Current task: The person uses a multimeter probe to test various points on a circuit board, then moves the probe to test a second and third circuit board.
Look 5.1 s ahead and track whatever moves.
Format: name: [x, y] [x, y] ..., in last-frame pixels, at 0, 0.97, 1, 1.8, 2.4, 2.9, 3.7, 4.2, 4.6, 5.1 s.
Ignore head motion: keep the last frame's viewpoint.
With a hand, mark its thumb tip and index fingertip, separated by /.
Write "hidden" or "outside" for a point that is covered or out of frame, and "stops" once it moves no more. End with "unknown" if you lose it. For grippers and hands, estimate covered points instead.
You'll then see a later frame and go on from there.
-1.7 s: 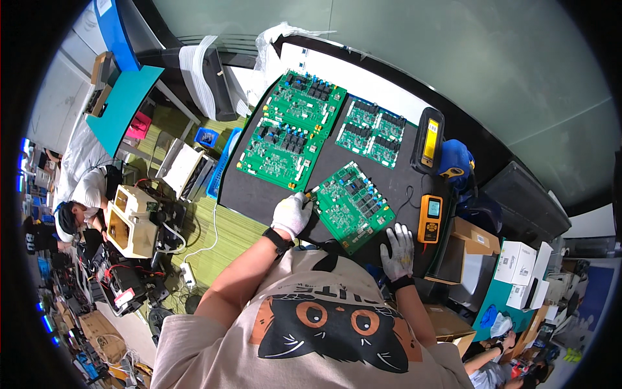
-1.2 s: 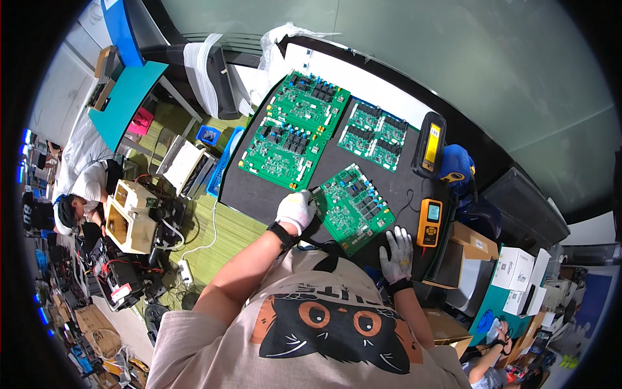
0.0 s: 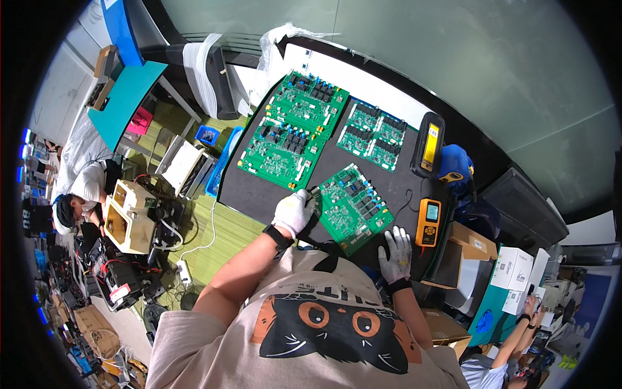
black multimeter probe with cable: [309, 199] [315, 196] [315, 197] [300, 209] [300, 210] [317, 195] [308, 208] [309, 214] [307, 218] [305, 223]
left hand: [314, 202]/[306, 200] [321, 201]/[312, 197] [321, 202]/[312, 197] [303, 215]/[294, 210] [307, 213]/[298, 209] [321, 200]/[315, 195] [314, 207]/[308, 204] [319, 214]/[312, 212] [316, 218]/[307, 217] [313, 224]/[306, 221]
right hand: [381, 249]/[388, 233] [384, 250]/[389, 233] [384, 249]/[389, 233] [383, 250]/[390, 234] [384, 250]/[391, 235] [385, 251]/[390, 234] [387, 249]/[389, 233] [382, 254]/[383, 240] [380, 257]/[386, 250] [379, 265]/[383, 257]

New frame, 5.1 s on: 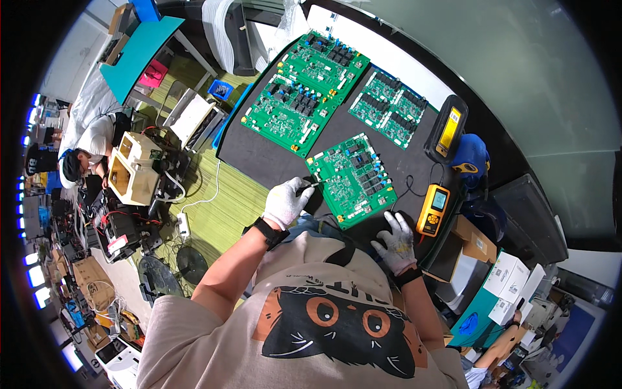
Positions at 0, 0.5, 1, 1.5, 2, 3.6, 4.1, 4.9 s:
black multimeter probe with cable: [304, 189] [305, 194] [310, 194] [307, 194] [305, 191] [315, 187] [318, 183] [319, 181]
left hand: [312, 191]/[306, 187] [312, 196]/[306, 191] [319, 196]/[312, 191] [316, 196]/[310, 193] [313, 194]/[307, 191] [322, 187]/[316, 184] stops
right hand: [375, 244]/[380, 237] [395, 253]/[399, 250] [400, 249]/[404, 240] [367, 241]/[371, 229] [389, 238]/[388, 232] [392, 236]/[393, 231] stops

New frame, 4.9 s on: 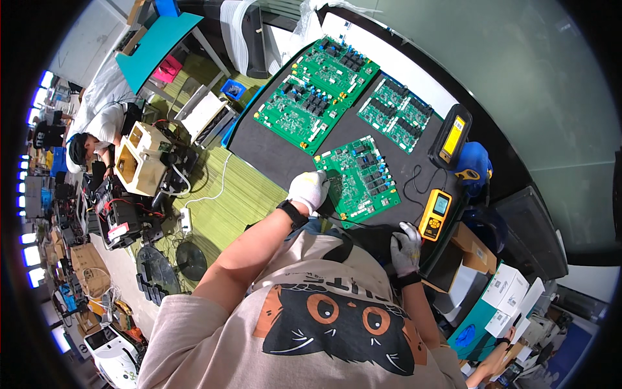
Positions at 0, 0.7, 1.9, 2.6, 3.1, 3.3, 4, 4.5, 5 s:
left hand: [329, 182]/[323, 181] [330, 182]/[323, 182] [324, 194]/[316, 187] [327, 190]/[318, 185] stops

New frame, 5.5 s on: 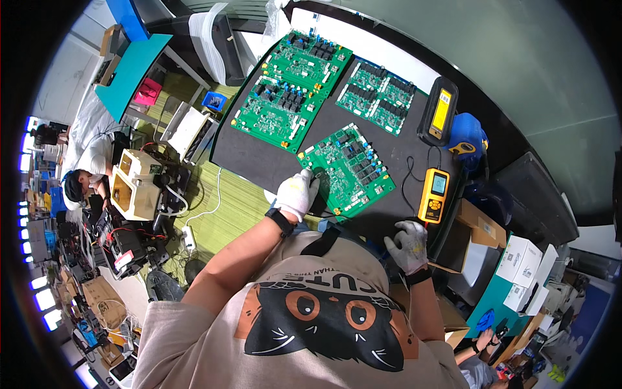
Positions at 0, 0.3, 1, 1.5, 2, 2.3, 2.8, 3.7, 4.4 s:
black multimeter probe with cable: [313, 180] [312, 180] [314, 179] [314, 179] [323, 183] [324, 184] [327, 183] [314, 188] [302, 197]
left hand: [317, 181]/[309, 178] [317, 181]/[309, 177] [318, 181]/[310, 177] [317, 181]/[311, 176] [327, 183]/[317, 182] [328, 187]/[318, 187] [330, 186]/[320, 185] [320, 190]/[313, 185] [308, 199]/[304, 192]
right hand: [390, 240]/[395, 238] [370, 227]/[374, 209] [370, 240]/[368, 235] [357, 184]/[380, 176] [367, 178]/[387, 169] [367, 176]/[384, 164] [367, 173]/[381, 154] [370, 197]/[383, 176] [372, 200]/[385, 178]

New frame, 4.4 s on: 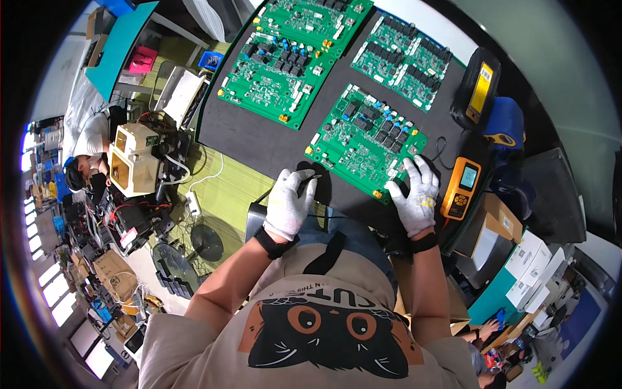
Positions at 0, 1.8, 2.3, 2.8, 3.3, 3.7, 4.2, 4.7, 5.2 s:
black multimeter probe with cable: [306, 182] [316, 150] [318, 145] [320, 137] [319, 135] [318, 134] [321, 132] [323, 136] [312, 153]
left hand: [313, 184]/[309, 175] [326, 148]/[315, 147] [322, 145]/[319, 140] [322, 137]/[319, 132] [320, 138]/[317, 133] [321, 137]/[317, 132] [322, 138]/[318, 131] [323, 138]/[319, 133] [317, 155]/[308, 152]

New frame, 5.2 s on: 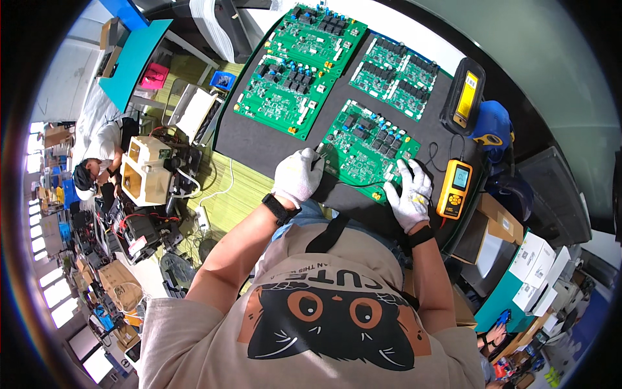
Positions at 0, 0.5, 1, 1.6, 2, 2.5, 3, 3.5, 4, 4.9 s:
black multimeter probe with cable: [317, 160] [317, 157] [322, 151] stops
left hand: [322, 162]/[314, 160] [321, 160]/[314, 158] [326, 154]/[317, 154] stops

